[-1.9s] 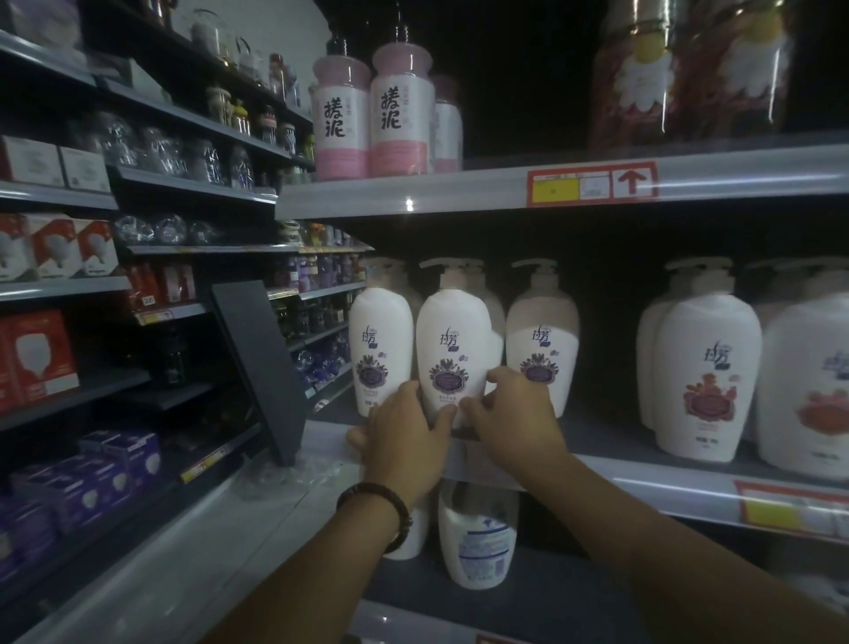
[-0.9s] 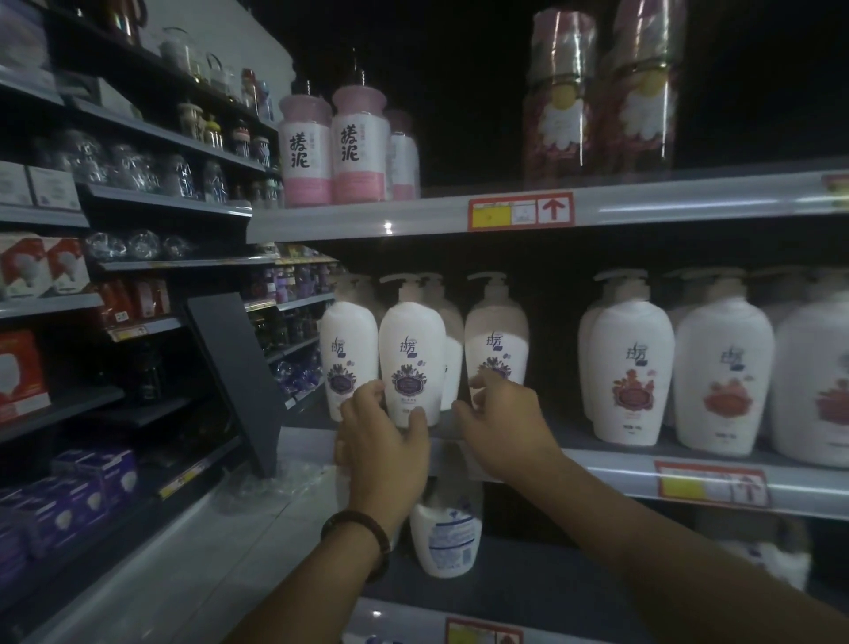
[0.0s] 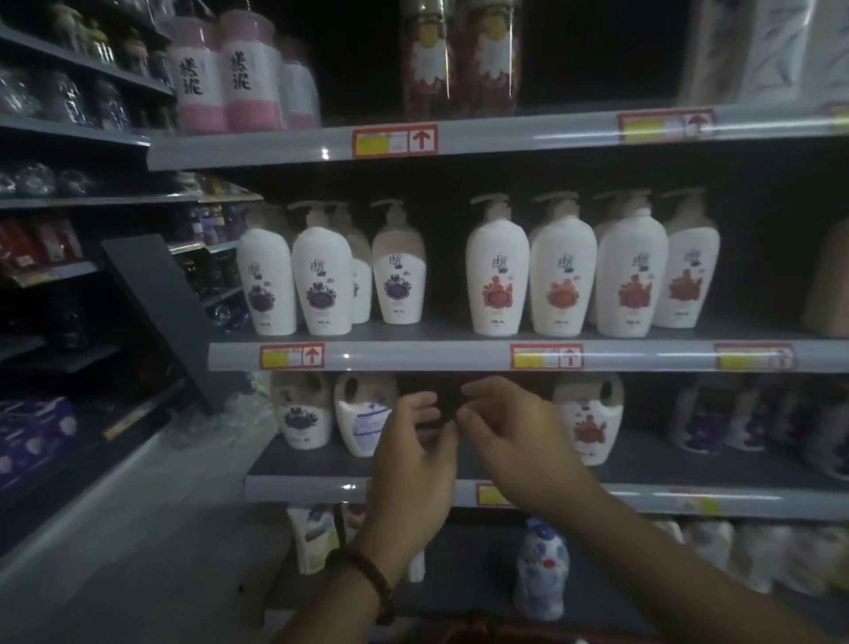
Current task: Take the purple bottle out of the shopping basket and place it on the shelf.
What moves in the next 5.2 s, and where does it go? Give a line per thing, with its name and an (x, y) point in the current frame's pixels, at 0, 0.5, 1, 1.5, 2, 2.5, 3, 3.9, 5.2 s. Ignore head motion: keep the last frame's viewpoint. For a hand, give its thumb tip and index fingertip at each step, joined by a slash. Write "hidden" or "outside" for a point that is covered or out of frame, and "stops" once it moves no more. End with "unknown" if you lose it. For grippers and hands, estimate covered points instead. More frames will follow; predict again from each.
white and purple LUX pump bottle: hidden outside outside outside outside outside outside outside (826, 586)
left hand: (450, 418)/(440, 392) (548, 544)/(545, 525) outside/(580, 618) outside outside outside outside outside (817, 559)/(755, 512)
right hand: (464, 408)/(463, 386) (574, 552)/(569, 528) outside outside outside outside outside outside outside/(811, 607)

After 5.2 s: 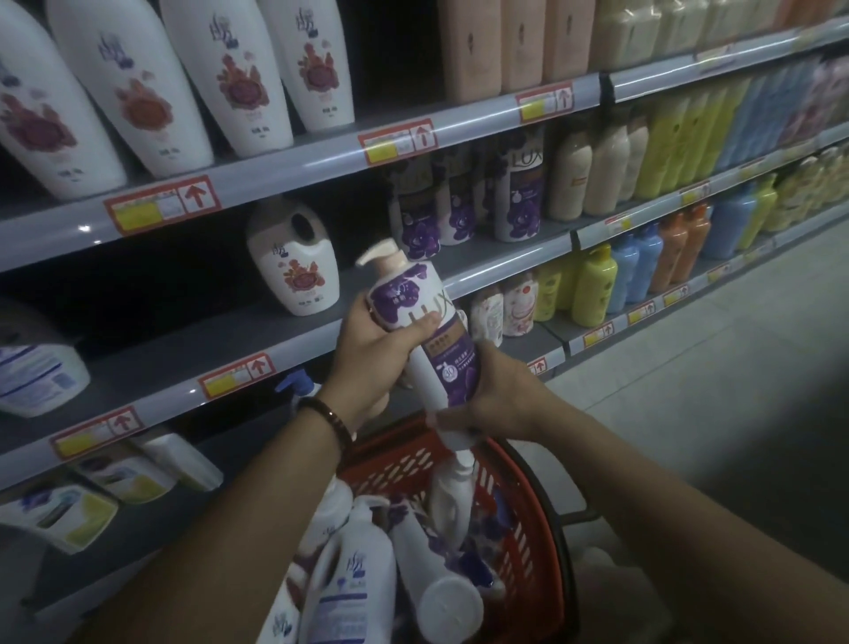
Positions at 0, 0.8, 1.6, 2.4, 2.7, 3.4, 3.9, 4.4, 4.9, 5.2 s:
white and purple LUX pump bottle: (431, 340) (472, 245) (486, 219) (470, 206) stops
left hand: (437, 320)/(410, 299) (502, 250)/(464, 223) (503, 223)/(494, 217) (476, 190)/(468, 198) (478, 189)/(466, 201) (486, 199)/(472, 186) (475, 233)/(457, 220) (472, 233)/(459, 223) (467, 238)/(452, 228) (446, 251)/(447, 233)
right hand: (430, 423)/(459, 356) (456, 308)/(492, 273) (470, 262)/(504, 249) (451, 241)/(494, 211) (458, 249)/(497, 216) (461, 257)/(495, 229) (461, 264)/(487, 232) (463, 272)/(486, 232) (463, 267)/(477, 244) (461, 256)/(469, 256)

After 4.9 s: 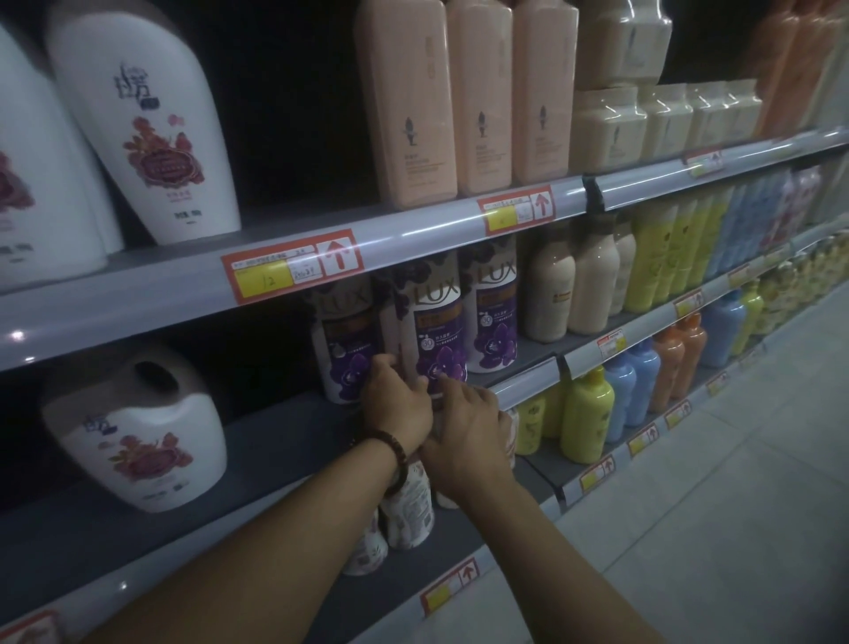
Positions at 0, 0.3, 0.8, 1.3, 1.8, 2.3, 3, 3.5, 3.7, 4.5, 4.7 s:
left hand: (423, 373)/(402, 358) (392, 397)/(393, 371) (348, 441)/(351, 419) outside/(302, 611) outside outside outside outside outside unknown
right hand: (416, 421)/(437, 382) (411, 413)/(425, 407) (383, 453)/(391, 433) (333, 640)/(358, 603) outside outside outside outside outside unknown

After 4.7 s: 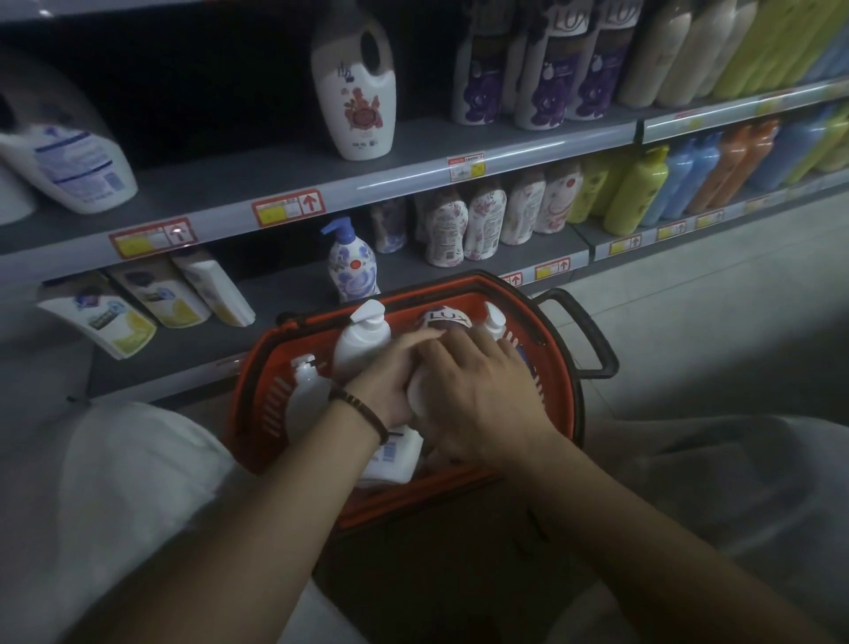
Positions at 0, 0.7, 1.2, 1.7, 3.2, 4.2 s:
white and purple LUX pump bottle: (438, 359) (452, 349) (465, 304) (493, 197) (504, 71) (502, 66)
left hand: (439, 331)/(448, 337) (438, 319)/(453, 331) (477, 310)/(472, 283) (509, 208)/(498, 184) (522, 84)/(500, 71) (524, 83)/(488, 72)
right hand: (417, 413)/(429, 356) (451, 319)/(468, 320) (460, 286)/(469, 275) (494, 184)/(511, 167) (492, 140)/(529, 81) (488, 140)/(521, 85)

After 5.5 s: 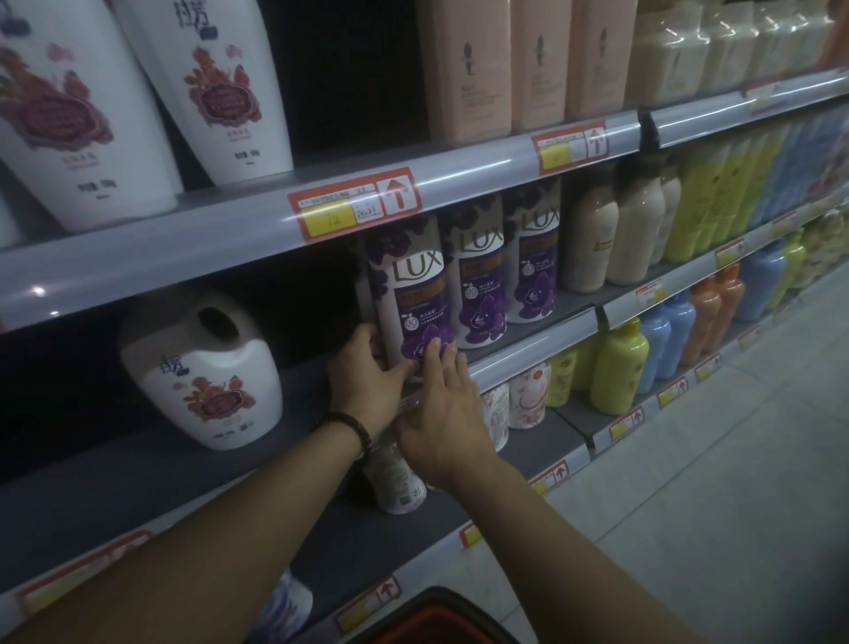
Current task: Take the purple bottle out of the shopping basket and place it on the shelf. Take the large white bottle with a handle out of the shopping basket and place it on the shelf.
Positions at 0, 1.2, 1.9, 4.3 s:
left hand: (418, 364)/(397, 332) (393, 398)/(382, 362) outside/(223, 626) outside
right hand: (396, 411)/(439, 332) (421, 420)/(433, 370) outside/(317, 601) outside

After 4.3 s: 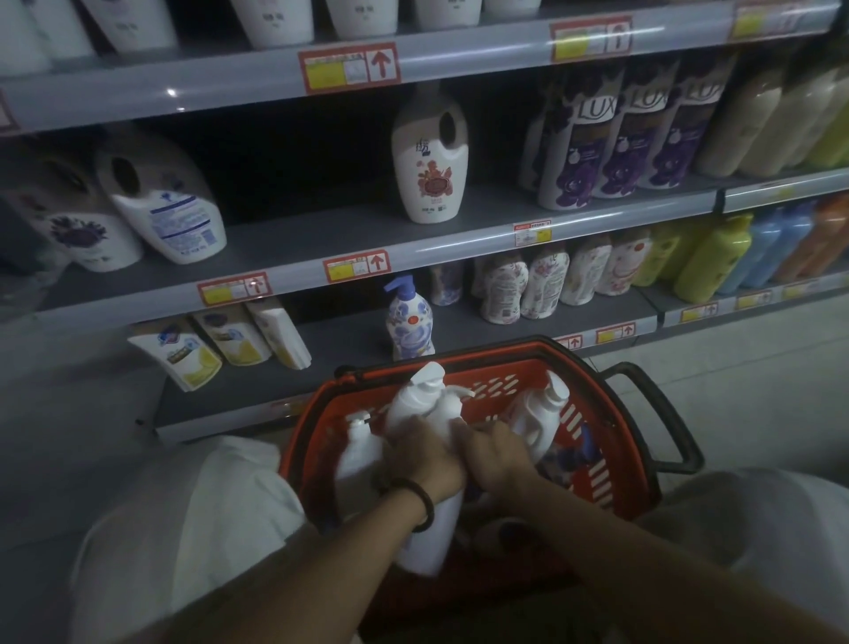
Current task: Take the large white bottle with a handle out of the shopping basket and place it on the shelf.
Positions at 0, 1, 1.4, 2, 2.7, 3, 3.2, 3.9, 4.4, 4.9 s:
large white pump bottle with handle: (431, 485) (443, 424) (441, 419) (422, 397) (332, 425) (257, 377) (167, 316) (21, 263) outside outside
left hand: (462, 421)/(431, 420) (454, 378)/(452, 363) (434, 364)/(447, 367) (424, 367)/(424, 368) (380, 428)/(349, 384) (324, 381)/(266, 333) (253, 337)/(192, 291) (104, 272)/(68, 261) (96, 268)/(17, 212) (74, 252)/(24, 236)
right hand: (458, 412)/(451, 446) (472, 372)/(438, 402) (450, 367)/(431, 395) (456, 351)/(445, 371) (388, 358)/(394, 385) (326, 319)/(329, 342) (257, 272)/(259, 289) (113, 221)/(123, 240) (79, 192)/(92, 207) (51, 173)/(78, 189)

